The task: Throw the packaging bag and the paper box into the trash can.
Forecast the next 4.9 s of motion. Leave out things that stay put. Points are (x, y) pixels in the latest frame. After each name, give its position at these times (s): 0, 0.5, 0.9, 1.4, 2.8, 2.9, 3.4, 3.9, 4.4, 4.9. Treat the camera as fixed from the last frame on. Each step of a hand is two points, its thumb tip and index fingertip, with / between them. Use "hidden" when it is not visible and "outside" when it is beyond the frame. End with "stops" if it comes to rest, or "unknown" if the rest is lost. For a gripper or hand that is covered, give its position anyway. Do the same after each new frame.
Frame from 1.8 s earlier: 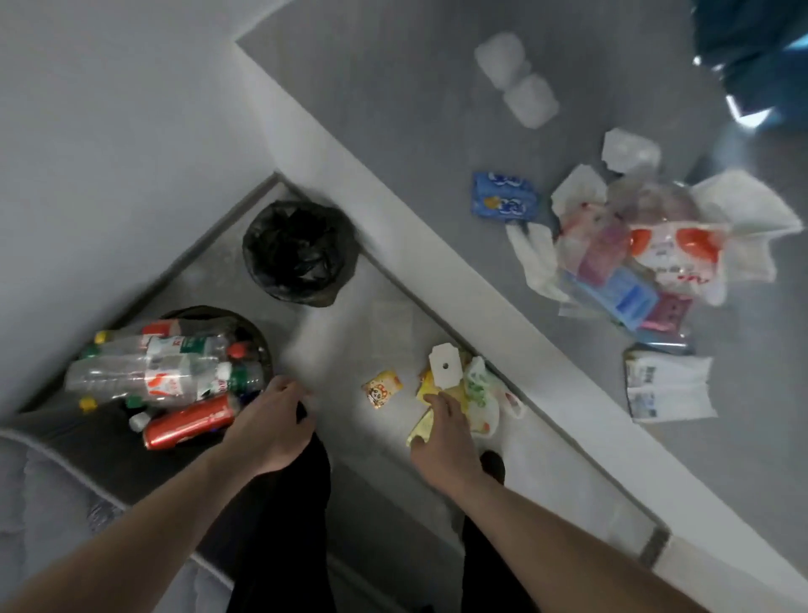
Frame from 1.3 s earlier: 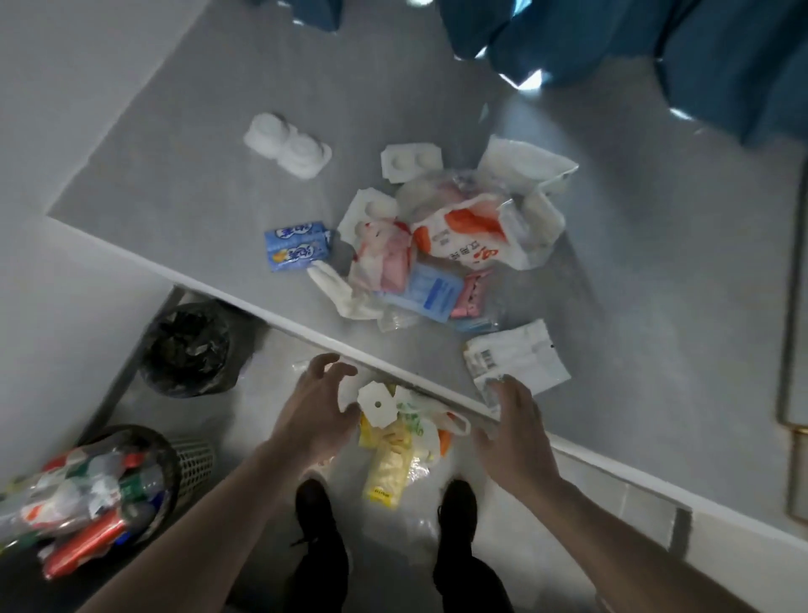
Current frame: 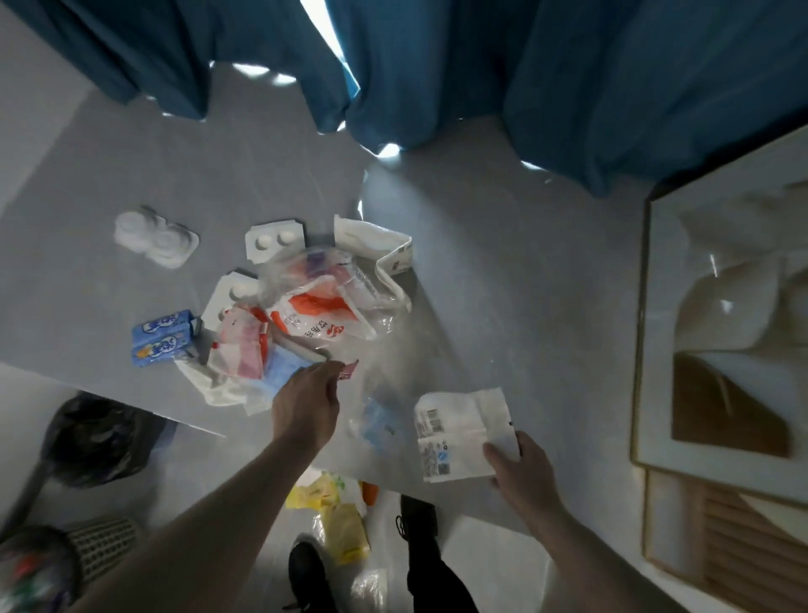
white packaging bag with barcode: (465, 434) (410, 459) (400, 456) (459, 401) (76, 463) (72, 466) outside (76, 417) (131, 432) (120, 422)
small pink packet: (343, 370) (372, 499) (357, 486) (392, 525) outside outside outside outside (76, 434) hidden
clear wrapper with blue label: (375, 423) (397, 518) (391, 512) (450, 517) (76, 568) (69, 565) outside (64, 476) (129, 480) (127, 456)
left hand: (333, 374)/(342, 364) (369, 459)/(379, 472) (356, 440)/(367, 463) (373, 496)/(393, 520) outside outside outside outside (47, 475)/(55, 466) outside
right hand: (484, 448)/(490, 448) (417, 482)/(416, 488) (411, 480)/(405, 486) (472, 483)/(456, 491) outside outside outside outside (68, 455)/(79, 457) (52, 432)/(90, 417)

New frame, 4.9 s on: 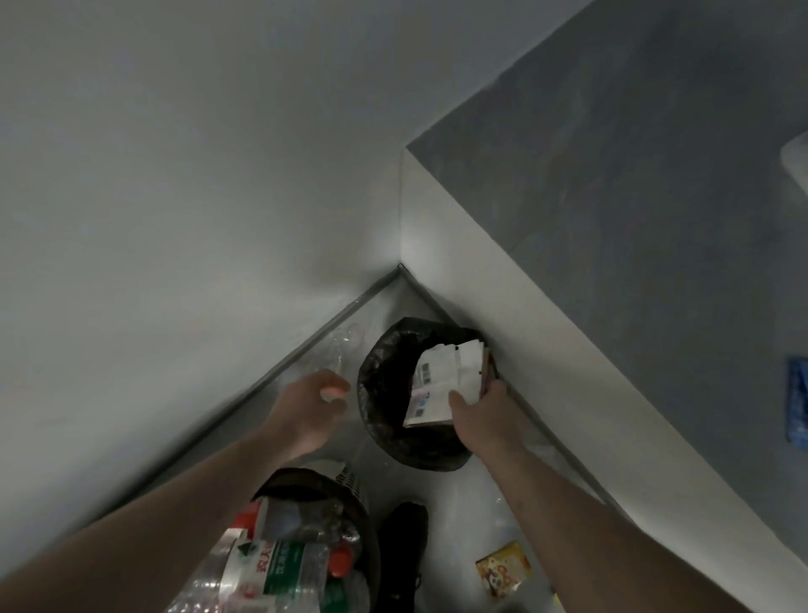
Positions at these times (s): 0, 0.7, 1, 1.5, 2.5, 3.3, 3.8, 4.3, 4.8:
white packaging bag with barcode: (447, 382) (404, 376) stops
clear wrapper with blue label: (476, 459) (444, 393) stops
left hand: (336, 402)/(350, 391) (456, 504)/(469, 495) outside outside outside/(629, 612) outside outside unknown
right hand: (450, 390)/(479, 386) (520, 580)/(533, 542) outside outside outside outside outside unknown

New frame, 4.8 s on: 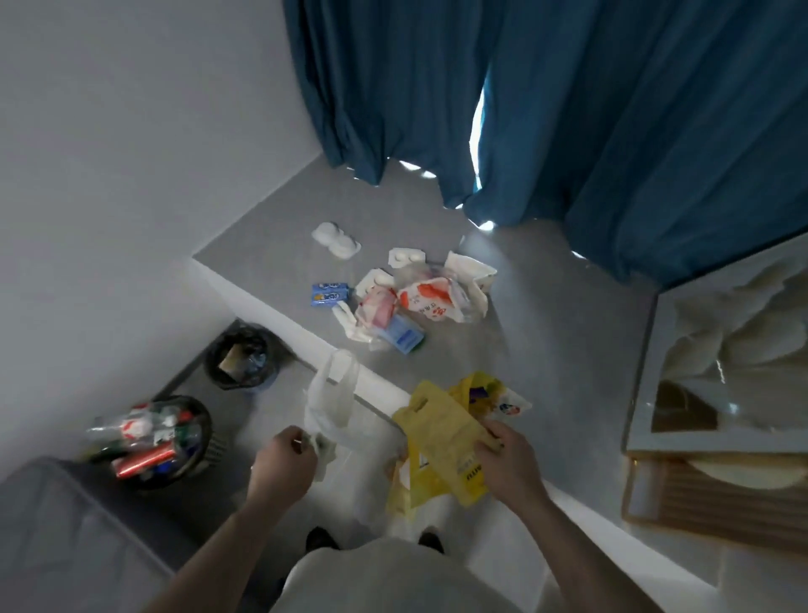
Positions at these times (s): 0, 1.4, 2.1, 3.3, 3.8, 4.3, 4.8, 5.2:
white plastic bag with green print: (332, 404) (141, 339) (157, 313) (233, 356) (232, 363) (231, 370) stops
yellow packaging bags: (446, 437) (257, 314) (207, 277) (219, 315) (211, 325) (218, 330) (235, 350) (227, 333)
left hand: (302, 449)/(306, 456) (111, 355)/(109, 361) (107, 306)/(110, 305) (190, 345)/(197, 344) (173, 347)/(178, 342) (188, 344)/(195, 342) (205, 350)/(212, 349) (198, 348)/(206, 347)
right hand: (480, 447)/(467, 442) (282, 305)/(277, 304) (229, 272)/(222, 269) (231, 313)/(228, 313) (228, 321)/(229, 320) (232, 327)/(234, 324) (249, 357)/(255, 358) (233, 347)/(243, 333)

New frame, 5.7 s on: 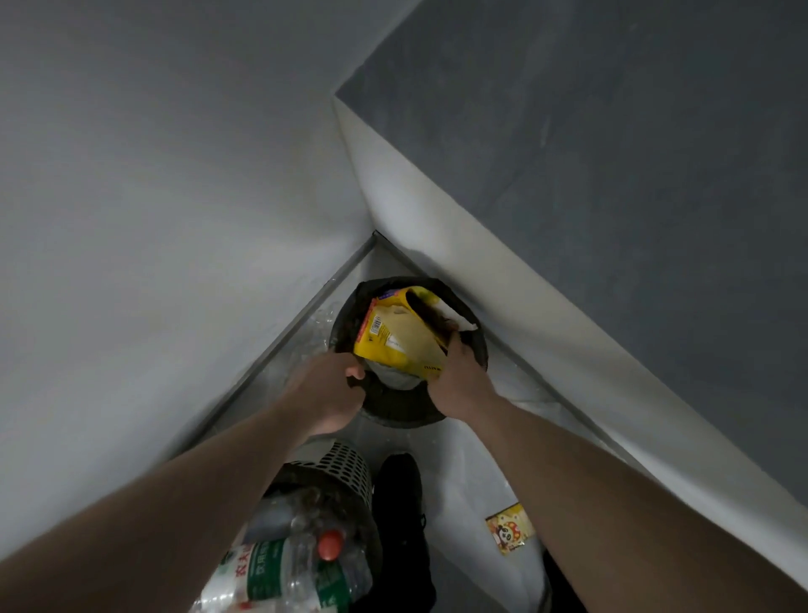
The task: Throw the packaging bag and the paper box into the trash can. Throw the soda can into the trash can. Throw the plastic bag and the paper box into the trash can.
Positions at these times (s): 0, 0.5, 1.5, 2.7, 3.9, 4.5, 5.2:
yellow packaging bags: (404, 334) (419, 320) stops
red soda can: outside outside outside outside (443, 409) (420, 366) (420, 366)
left hand: (354, 384)/(364, 371) (399, 441)/(403, 407) outside outside outside outside unknown
right hand: (431, 377)/(456, 327) (529, 446)/(537, 355) outside outside/(561, 607) (424, 529)/(438, 473) (487, 594)/(486, 477) unknown

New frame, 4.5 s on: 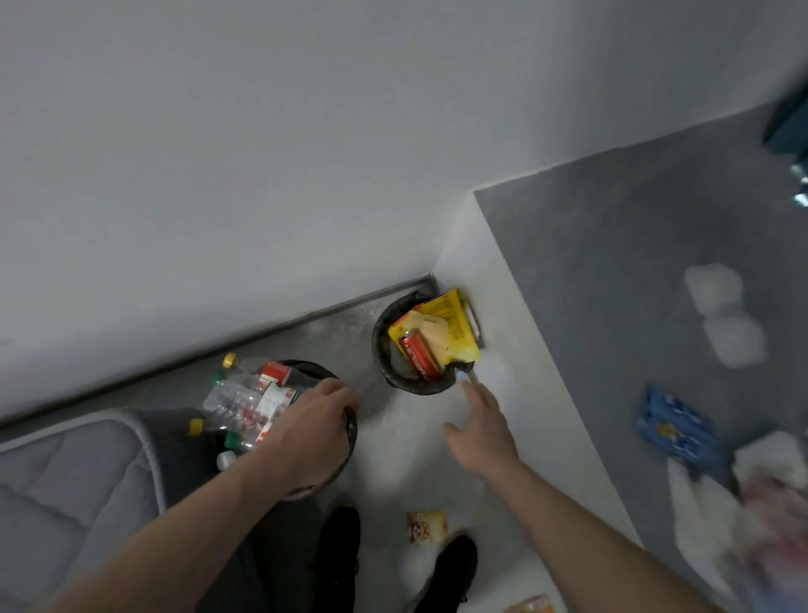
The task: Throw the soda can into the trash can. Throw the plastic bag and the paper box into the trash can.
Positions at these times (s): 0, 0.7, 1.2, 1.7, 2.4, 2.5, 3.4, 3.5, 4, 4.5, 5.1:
white paper tray with two holes: (770, 460) (770, 460) (770, 460) (770, 460) (770, 460) (770, 460) (795, 455) outside outside outside hidden
left hand: (337, 425)/(364, 402) outside outside outside outside outside (807, 464)/outside outside outside outside unknown
right hand: (445, 423)/(465, 379) outside outside outside outside outside outside outside outside outside unknown

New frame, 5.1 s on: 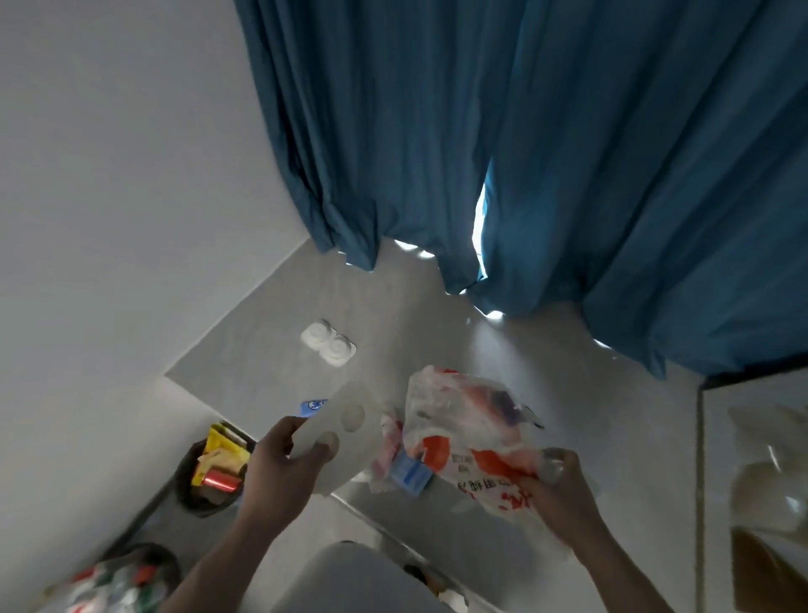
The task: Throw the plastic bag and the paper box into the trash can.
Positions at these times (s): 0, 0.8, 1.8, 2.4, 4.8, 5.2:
white paper tray with two holes: (338, 435) (59, 570) outside (33, 505) hidden hidden
white paper tray with two holes: (345, 440) (37, 590) outside (17, 507) hidden hidden
clear plastic bag with red print: (472, 436) (227, 495) (145, 530) (108, 485) (208, 516) (184, 481)
crumpled white paper bag: (548, 465) (344, 460) (267, 464) (203, 401) (257, 483) (216, 450)
left hand: (328, 447)/(322, 437) (20, 608)/(8, 601) outside (2, 504)/outside (168, 502)/(176, 491) (156, 525)/(169, 503)
right hand: (495, 478)/(535, 463) (241, 524)/(290, 455) (154, 553)/(208, 484) (142, 485)/(150, 444) (230, 512)/(237, 497) (202, 488)/(194, 481)

